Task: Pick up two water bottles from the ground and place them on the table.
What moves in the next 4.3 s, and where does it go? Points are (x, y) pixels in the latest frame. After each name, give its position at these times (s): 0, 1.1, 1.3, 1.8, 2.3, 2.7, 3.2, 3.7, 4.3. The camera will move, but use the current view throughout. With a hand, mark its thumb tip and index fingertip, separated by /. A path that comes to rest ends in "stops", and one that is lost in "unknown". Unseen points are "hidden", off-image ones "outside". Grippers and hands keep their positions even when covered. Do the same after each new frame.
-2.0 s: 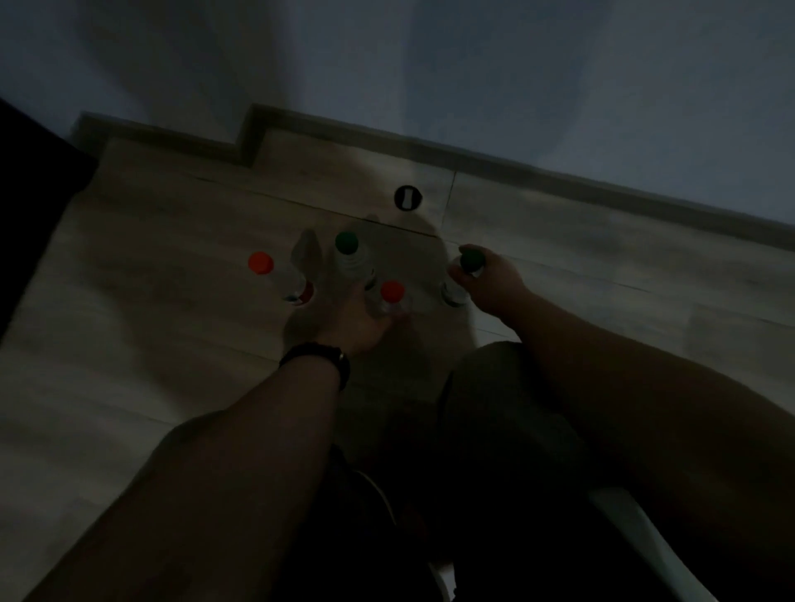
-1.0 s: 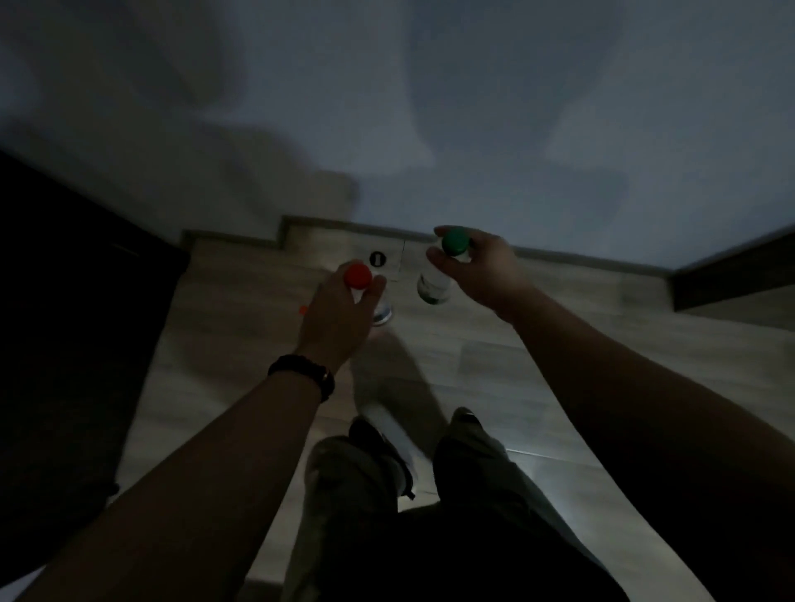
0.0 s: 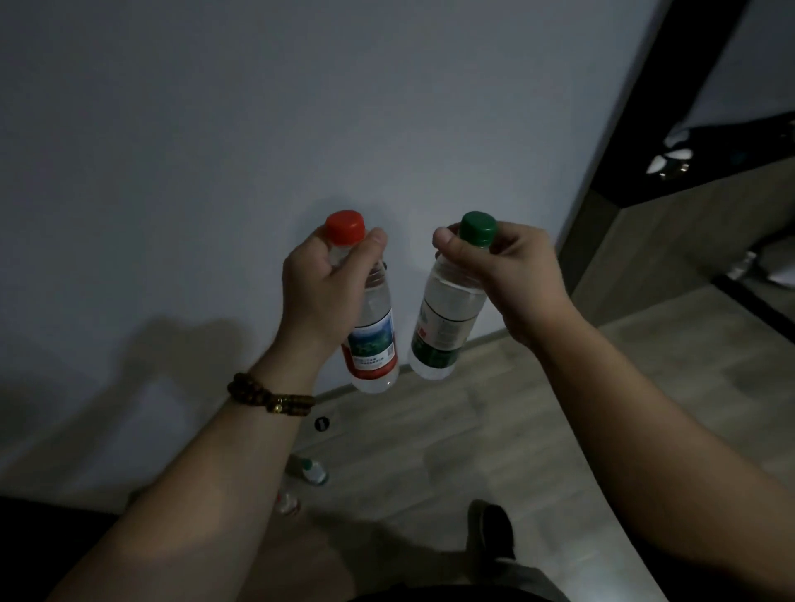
red-capped water bottle: (365, 310) outside outside outside outside outside outside outside outside
green-capped water bottle: (450, 302) outside outside outside outside outside outside outside outside
left hand: (377, 235)/(375, 255) outside outside outside outside outside outside outside outside
right hand: (440, 238)/(444, 237) outside outside outside outside outside outside outside outside

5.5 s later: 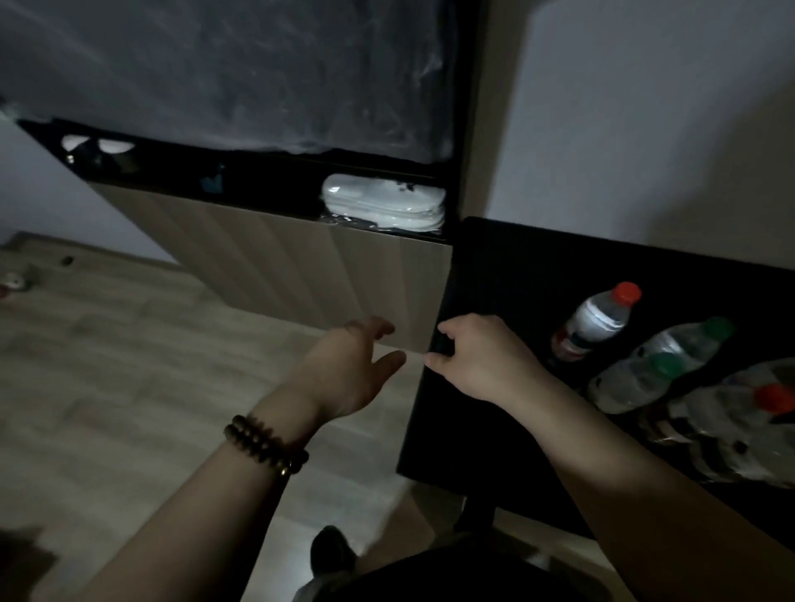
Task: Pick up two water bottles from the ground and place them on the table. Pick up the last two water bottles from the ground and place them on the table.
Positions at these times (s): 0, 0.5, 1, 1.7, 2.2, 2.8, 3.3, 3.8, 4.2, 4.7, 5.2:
green-capped water bottle: hidden (11, 277) (11, 277) (11, 277) (11, 277) (11, 277) (11, 277) (11, 277) (11, 277) (10, 276) outside
left hand: (402, 351)/(391, 324) (128, 403)/(142, 380) outside outside outside outside outside outside outside outside outside
right hand: (423, 353)/(435, 334) (180, 385)/(224, 365) (13, 328)/(54, 322) outside outside outside outside outside outside outside/(10, 267) outside

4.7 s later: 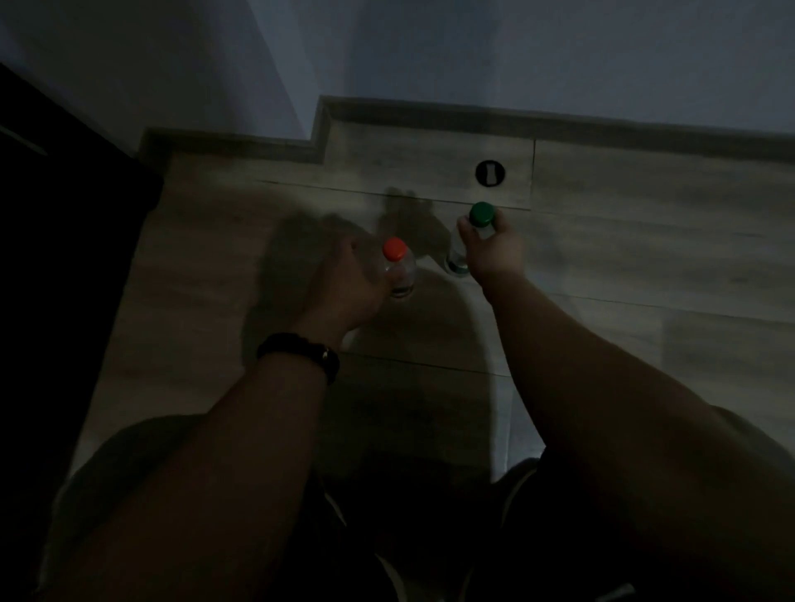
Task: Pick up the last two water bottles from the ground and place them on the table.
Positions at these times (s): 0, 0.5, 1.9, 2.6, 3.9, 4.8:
left hand: (412, 268)/(355, 241) (411, 258)/(403, 251) unknown
right hand: (460, 221)/(483, 212) (478, 216)/(489, 211) unknown

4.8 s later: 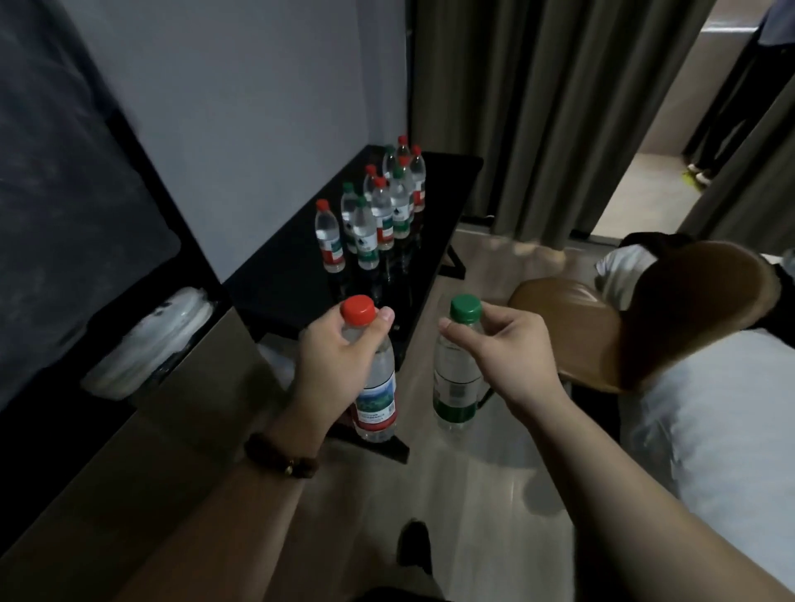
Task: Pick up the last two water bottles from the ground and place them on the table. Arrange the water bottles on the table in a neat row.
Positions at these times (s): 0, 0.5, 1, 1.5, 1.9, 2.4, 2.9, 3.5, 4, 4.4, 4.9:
red-capped water bottle: (371, 375) (419, 227) (423, 205) (433, 186) (434, 173) (445, 145) (430, 159) (431, 168) stops
green-capped water bottle: (458, 366) (473, 217) (465, 183) (453, 167) (454, 149) (445, 137) (428, 143) (428, 143) (430, 141) (425, 141) (384, 132)
green-capped water bottle: (390, 164) (390, 164) (390, 164) (390, 164) (390, 164) (390, 164) (390, 164) (390, 164) (395, 165) (394, 167) (366, 144)
left hand: (386, 312)/(381, 324) (434, 176)/(431, 184) (433, 162)/(428, 168) (446, 150)/(435, 158) (446, 137)/(436, 147) (452, 110)/(443, 125) (437, 133)/(435, 142) (439, 142)/(426, 144) (395, 150)/(381, 149) (391, 151)/(388, 154) (364, 127)/(355, 130)
right hand: (444, 320)/(448, 309) (465, 195)/(466, 190) (454, 171)/(450, 166) (444, 156)/(442, 151) (446, 135)/(447, 134) (436, 130)/(434, 130) (422, 139)/(419, 139) (422, 142)/(418, 137) (425, 136)/(423, 135) (421, 134)/(418, 134) (378, 122)/(374, 122)

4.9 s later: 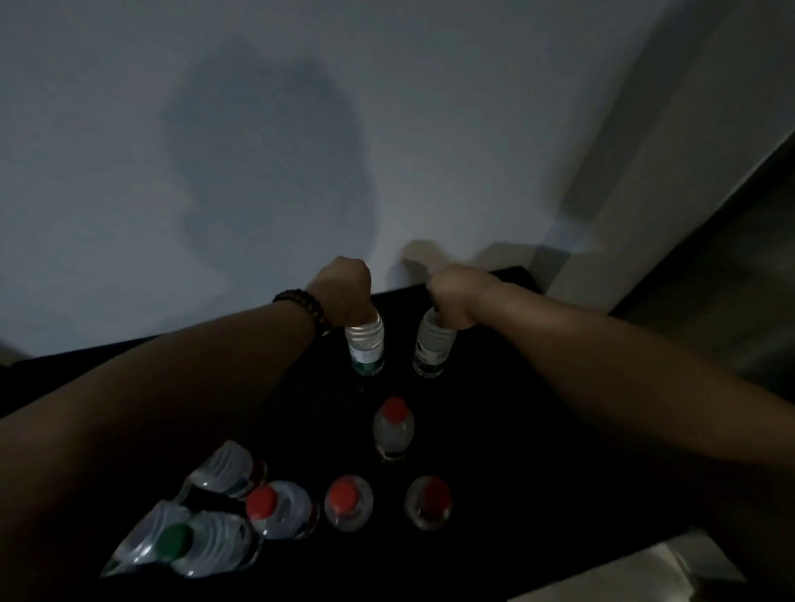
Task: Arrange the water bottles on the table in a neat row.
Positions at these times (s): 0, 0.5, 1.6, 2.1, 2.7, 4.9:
green-capped water bottle: (434, 339) (429, 272) (421, 269) (420, 268) (416, 266) (416, 251)
green-capped water bottle: (364, 338) (383, 279) (385, 275) (394, 271) (390, 273) (383, 255)
red-capped water bottle: (227, 470) (227, 470) hidden hidden hidden (204, 473)
red-capped water bottle: (394, 428) (394, 428) (394, 428) (394, 428) (394, 428) (364, 428)
left hand: (373, 312)/(356, 304) (382, 251)/(369, 250) (382, 245)/(375, 246) (391, 239)/(382, 225) (386, 240)/(377, 232) (183, 453)/(171, 445)
right hand: (433, 314)/(441, 302) (432, 256)/(437, 245) (425, 248)/(419, 233) (422, 241)/(415, 223) (418, 247)/(410, 229) (369, 407)/(377, 408)

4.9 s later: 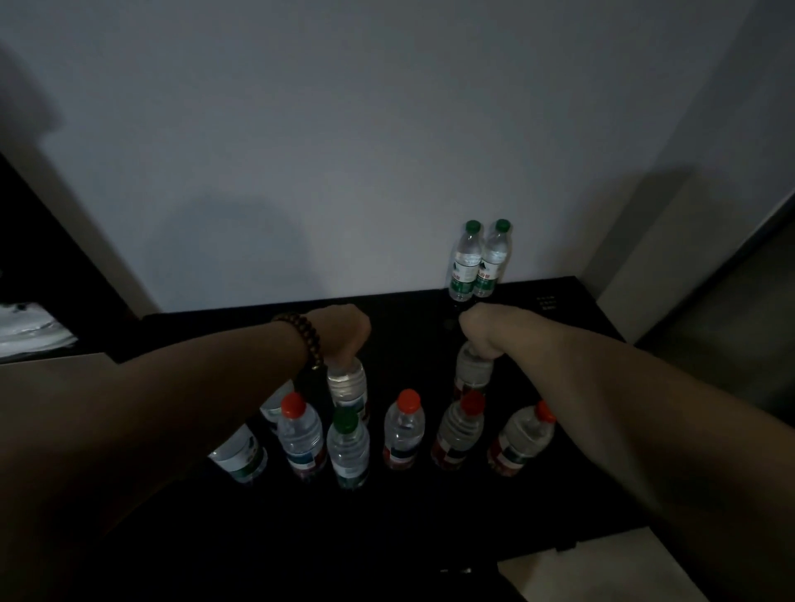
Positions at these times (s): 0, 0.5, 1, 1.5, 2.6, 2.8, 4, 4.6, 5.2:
red-capped water bottle: hidden (217, 398) (217, 398) (217, 398) (217, 398) (217, 398) (212, 387) (266, 365) (365, 297)
red-capped water bottle: (348, 386) (318, 321) (300, 282) (293, 275) (290, 267) stops
red-capped water bottle: (473, 366) (383, 309) (339, 281) (321, 271) stops
green-capped water bottle: (277, 403) (277, 403) (277, 403) (277, 403) (277, 403) (277, 403) (277, 393) (314, 355) (411, 295)
left hand: (341, 362)/(333, 355) (314, 285)/(310, 278) (293, 248)/(294, 240) (283, 243)/(287, 236) (278, 278)/(274, 265) (275, 307)/(268, 303) (199, 361)/(196, 347) (266, 333)/(254, 325) (373, 260)/(365, 252)
right hand: (484, 344)/(489, 347) (371, 276)/(379, 259) (336, 254)/(338, 248) (320, 244)/(321, 241) (327, 277)/(325, 269) (328, 301)/(327, 298) (262, 369)/(259, 350) (307, 323)/(313, 316) (418, 263)/(418, 253)

